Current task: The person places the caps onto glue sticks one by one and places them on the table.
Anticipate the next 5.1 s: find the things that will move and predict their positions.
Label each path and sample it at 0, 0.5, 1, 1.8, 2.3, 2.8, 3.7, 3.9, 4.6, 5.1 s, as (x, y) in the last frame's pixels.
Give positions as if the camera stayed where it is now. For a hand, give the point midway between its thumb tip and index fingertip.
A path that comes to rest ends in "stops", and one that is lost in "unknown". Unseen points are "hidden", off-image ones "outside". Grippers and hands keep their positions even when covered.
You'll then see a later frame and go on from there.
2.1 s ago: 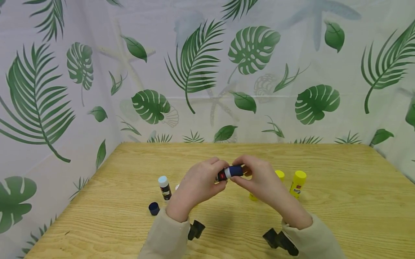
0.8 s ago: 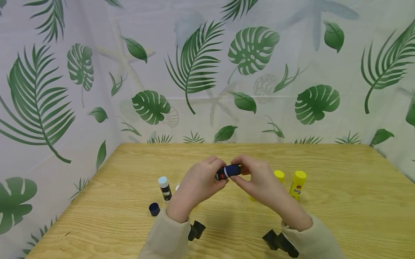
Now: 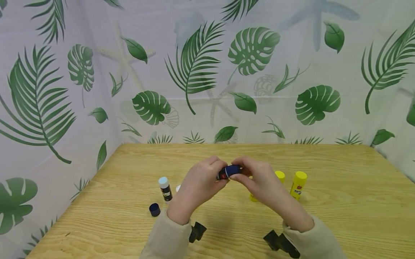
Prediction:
dark blue glue stick: (221, 174) (222, 175) (222, 176) (221, 167) (227, 155) (231, 163) (235, 187) stops
dark blue cap: (233, 170) (233, 170) (233, 170) (231, 160) (235, 145) (234, 155) (235, 174) stops
left hand: (232, 171) (234, 172) (237, 170) (235, 161) (240, 147) (240, 159) (240, 174) stops
right hand: (236, 169) (236, 169) (234, 166) (252, 168) (252, 168) (253, 168) (252, 170) stops

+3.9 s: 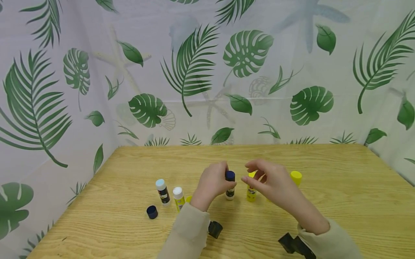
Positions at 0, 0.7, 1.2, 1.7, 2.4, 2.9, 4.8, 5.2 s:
left hand: (236, 176) (236, 177) (235, 177) (236, 172) (245, 176) (233, 182) (197, 187) (194, 191)

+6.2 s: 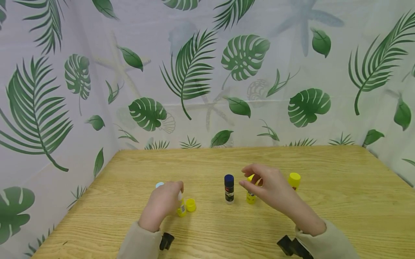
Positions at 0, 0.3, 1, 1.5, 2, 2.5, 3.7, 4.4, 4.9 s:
yellow glue stick: (181, 204) (181, 201) (180, 186) (181, 177) (177, 173) (176, 171) (180, 176) stops
left hand: (189, 190) (188, 189) (191, 180) (193, 171) (190, 167) (192, 166) (196, 172) stops
right hand: (244, 175) (244, 175) (238, 178) (224, 177) (201, 175) (198, 185) (195, 205) stops

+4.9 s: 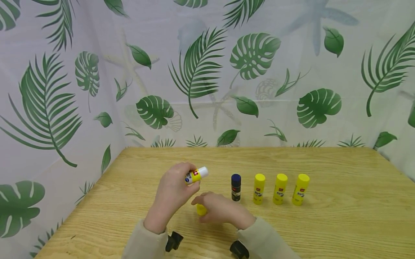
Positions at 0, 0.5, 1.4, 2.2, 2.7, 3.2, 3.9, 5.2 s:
yellow glue stick: (194, 176) (195, 177) (195, 178) (196, 178) (197, 178) (198, 179) (199, 179) (201, 182)
yellow cap: (202, 209) (203, 212) (205, 216) (206, 216) (212, 204) (216, 196) (218, 193) (221, 190)
right hand: (203, 206) (205, 207) (211, 212) (212, 211) (217, 199) (219, 193) (221, 191) (223, 187)

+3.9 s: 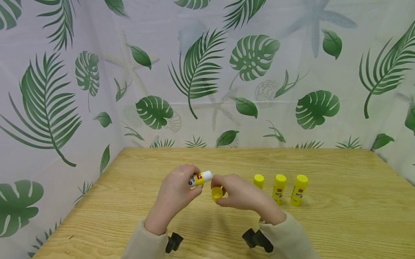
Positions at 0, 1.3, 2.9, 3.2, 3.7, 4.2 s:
yellow glue stick: (198, 179) (201, 183) (204, 186) stops
yellow cap: (217, 193) (220, 190) (223, 186) (224, 186) (221, 186) (220, 187)
left hand: (207, 177) (211, 179) (214, 183) stops

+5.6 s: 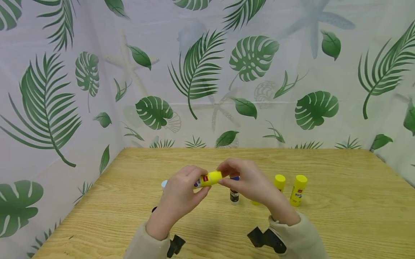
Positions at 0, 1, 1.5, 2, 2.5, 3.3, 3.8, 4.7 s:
yellow glue stick: (203, 181) (203, 181) (203, 183) (203, 182) (207, 176) (213, 173) (214, 178) (213, 188)
yellow cap: (215, 177) (214, 173) (213, 175) (211, 172) (213, 166) (217, 162) (214, 167) (212, 177)
left hand: (215, 177) (214, 176) (215, 176) (214, 174) (219, 168) (225, 164) (224, 167) (221, 178)
right hand: (224, 173) (220, 168) (218, 169) (225, 166) (245, 170) (253, 174) (252, 175) (250, 177)

